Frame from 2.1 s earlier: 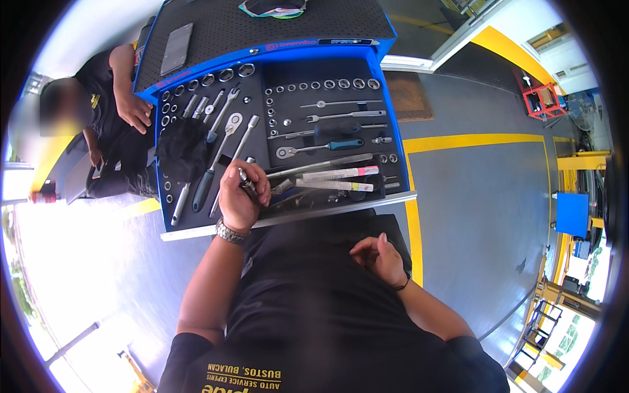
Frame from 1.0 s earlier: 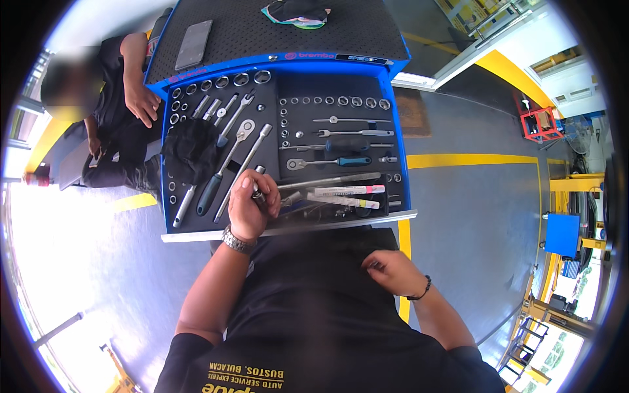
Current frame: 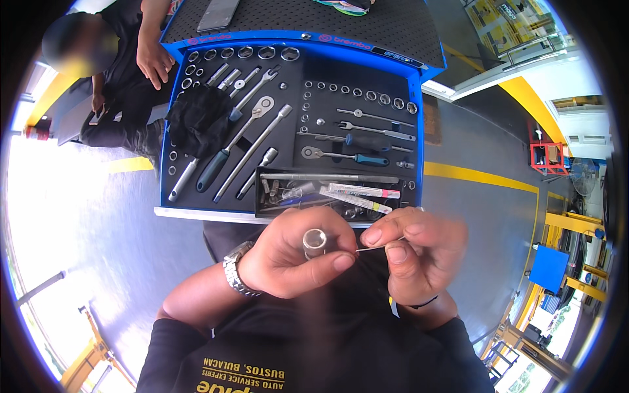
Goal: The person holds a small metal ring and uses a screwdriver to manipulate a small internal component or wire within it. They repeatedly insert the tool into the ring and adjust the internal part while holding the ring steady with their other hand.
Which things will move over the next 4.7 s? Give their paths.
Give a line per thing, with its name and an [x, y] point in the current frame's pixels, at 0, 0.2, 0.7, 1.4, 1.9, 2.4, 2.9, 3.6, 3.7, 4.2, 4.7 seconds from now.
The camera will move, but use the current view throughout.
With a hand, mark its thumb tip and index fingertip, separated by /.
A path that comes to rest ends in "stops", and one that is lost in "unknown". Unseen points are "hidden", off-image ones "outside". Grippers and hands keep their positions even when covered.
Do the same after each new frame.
chrome deep socket: [314, 242] [308, 249] [294, 267] [294, 305] [309, 321] [325, 322] [319, 298] [317, 296] [317, 298] [318, 333] [324, 333]
thin bent metal wire: [374, 247] [371, 258] [368, 277] [349, 320] [335, 335] [344, 325] [353, 315] [343, 310] [344, 313] hidden hidden
left hand: [344, 263]/[345, 250] [343, 265]/[341, 259] [331, 282]/[329, 270] [218, 302]/[327, 285] [267, 320]/[327, 304] [291, 323]/[338, 304] [278, 291]/[331, 292] [284, 285]/[331, 293] [282, 293]/[330, 295] [288, 345]/[332, 316] [292, 347]/[336, 316]
right hand: [387, 247]/[408, 229] [382, 259]/[399, 236] [378, 277]/[399, 270] [377, 333]/[399, 341] [363, 342]/[366, 364] [362, 332]/[381, 340] [372, 320]/[378, 317] [359, 313]/[372, 300] [361, 318]/[373, 311] [356, 349]/[359, 372] [356, 348]/[362, 362]

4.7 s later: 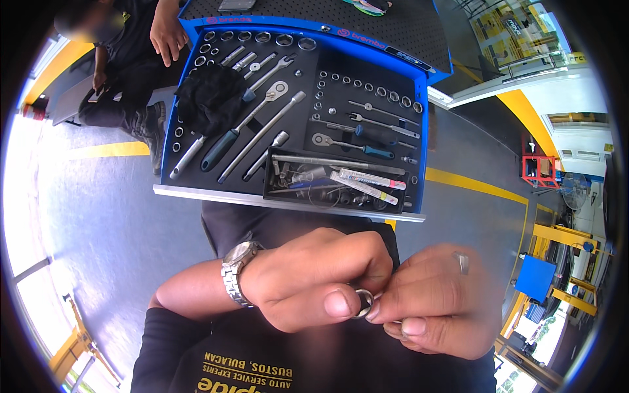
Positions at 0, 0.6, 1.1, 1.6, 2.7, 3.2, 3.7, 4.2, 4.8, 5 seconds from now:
chrome deep socket: [363, 304] [367, 285] [370, 271] [376, 282] [379, 251] [376, 272] [379, 276] [387, 278] [382, 248] [380, 237]
thin bent metal wire: hidden hidden [354, 297] [379, 299] [365, 277] [412, 286] [398, 299] [407, 292] [384, 282] [376, 279]
left hand: [339, 317]/[366, 290] [370, 255]/[352, 266] [364, 245]/[357, 278] [372, 255]/[370, 284] [373, 231]/[375, 255] [328, 237]/[383, 277] [387, 301]/[400, 274] [384, 291]/[400, 270] [387, 243]/[379, 252] [376, 218]/[372, 240]
right hand: [389, 323]/[408, 329] [375, 293]/[390, 313] [371, 342]/[383, 323] [401, 312]/[422, 321] [384, 306]/[397, 306] [451, 287]/[465, 277] [420, 310]/[448, 316] [408, 291]/[440, 286] [387, 301]/[397, 309] [371, 308]/[384, 298]

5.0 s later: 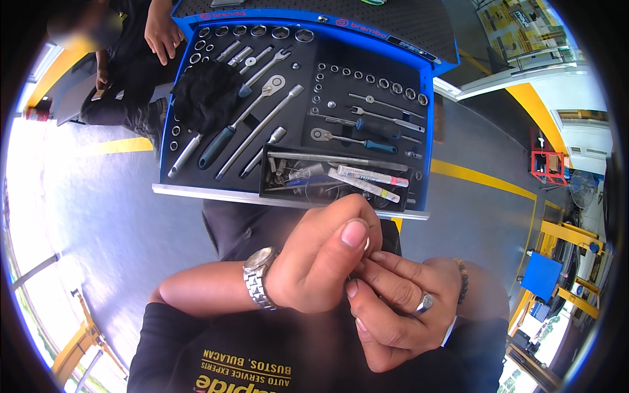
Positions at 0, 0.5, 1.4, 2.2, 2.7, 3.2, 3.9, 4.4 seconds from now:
chrome deep socket: [366, 245] [336, 238] [290, 217] [290, 209] [330, 215] [328, 177] hidden hidden
thin bent metal wire: [362, 288] [347, 279] [312, 255] hidden hidden [348, 207] hidden hidden
left hand: [357, 228]/[361, 245] [314, 225]/[343, 234] [260, 214]/[298, 197] [267, 178]/[302, 204] [326, 176]/[338, 209] [324, 180]/[339, 197] [338, 172]/[329, 171] [349, 194]/[328, 201]
right hand: [358, 316]/[371, 306] [356, 298]/[367, 298] [318, 281]/[342, 281] [324, 266]/[343, 258] [366, 250]/[377, 242] [372, 220]/[383, 214] [340, 213]/[345, 230] [344, 232]/[361, 233]

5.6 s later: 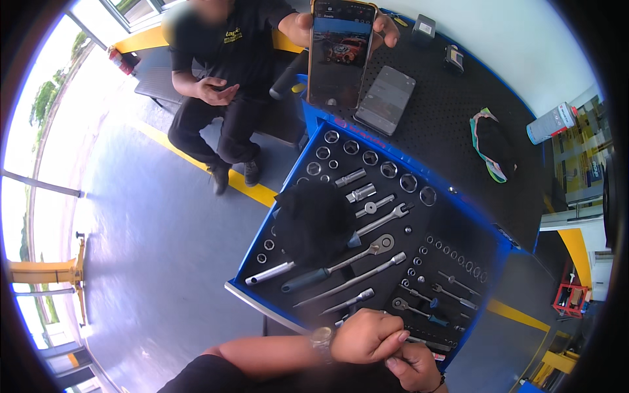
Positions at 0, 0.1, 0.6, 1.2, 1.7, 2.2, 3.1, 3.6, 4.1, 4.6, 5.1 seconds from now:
chrome deep socket: hidden hidden hidden hidden hidden [397, 392] outside outside stops
thin bent metal wire: hidden hidden hidden hidden [375, 355] outside outside outside hidden hidden hidden
left hand: [402, 337]/[390, 337] [398, 339]/[385, 333] [393, 349]/[379, 336] [382, 352]/[368, 338] [374, 347]/[364, 336] outside/[400, 392] outside outside outside stops
right hand: [390, 360]/[386, 361] [389, 354]/[378, 356] [392, 355]/[383, 363] [381, 358]/[370, 364] [371, 363]/[373, 371] outside outside outside outside outside outside

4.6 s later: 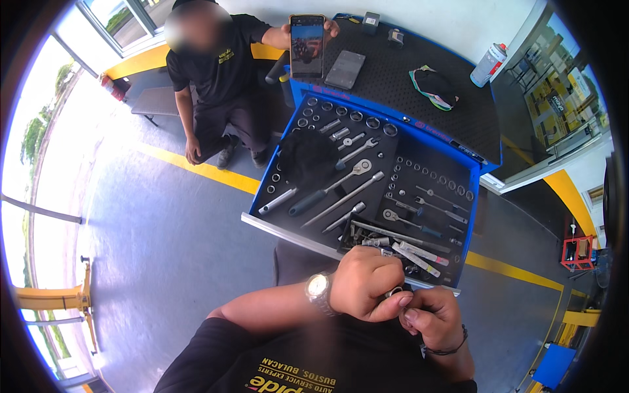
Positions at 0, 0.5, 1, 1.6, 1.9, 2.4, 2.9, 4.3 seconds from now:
chrome deep socket: [396, 294] [397, 302] [395, 311] [388, 296] [385, 283] [387, 272] [388, 262] [401, 282]
thin bent metal wire: hidden hidden hidden hidden [398, 302] [404, 305] [410, 294] hidden
left hand: [405, 298]/[388, 286] [406, 305]/[386, 291] [403, 311]/[383, 295] [397, 297]/[382, 284] [397, 286]/[380, 276] [387, 251]/[378, 265] [400, 264]/[385, 262] [408, 287]/[388, 270]
right hand: [408, 313]/[409, 323] [407, 311]/[411, 324] [406, 315]/[416, 321] [392, 314]/[405, 318] [398, 313]/[410, 318] [409, 318]/[419, 320] [422, 305]/[427, 309] [416, 287]/[420, 295]

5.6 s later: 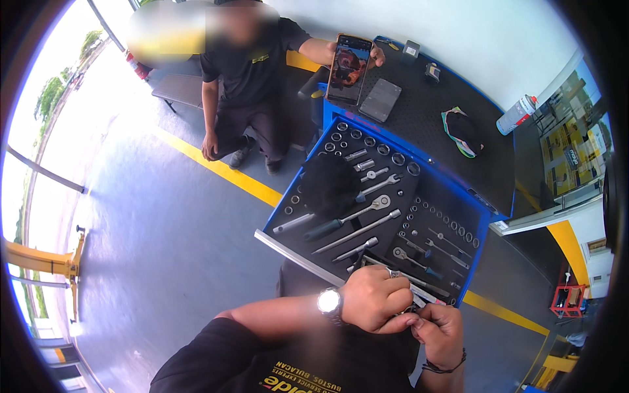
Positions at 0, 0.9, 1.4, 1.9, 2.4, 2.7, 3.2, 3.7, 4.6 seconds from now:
chrome deep socket: [410, 309] [404, 304] [400, 301] [391, 283] [397, 309] [401, 311] [389, 303] [394, 295] [399, 286]
left hand: [410, 319]/[397, 302] [407, 331]/[398, 307] [410, 315]/[399, 291] [404, 284]/[397, 281] [411, 310]/[397, 296] [414, 310]/[403, 298] [406, 302]/[391, 291] [408, 296]/[392, 290] [411, 286]/[402, 287]
right hand: [416, 322]/[417, 332] [402, 337]/[412, 344] [400, 324]/[407, 332] [389, 319]/[389, 322] [407, 318]/[406, 320] [407, 326]/[407, 329] [399, 312]/[394, 312] [394, 318]/[398, 319] [400, 317]/[401, 317]

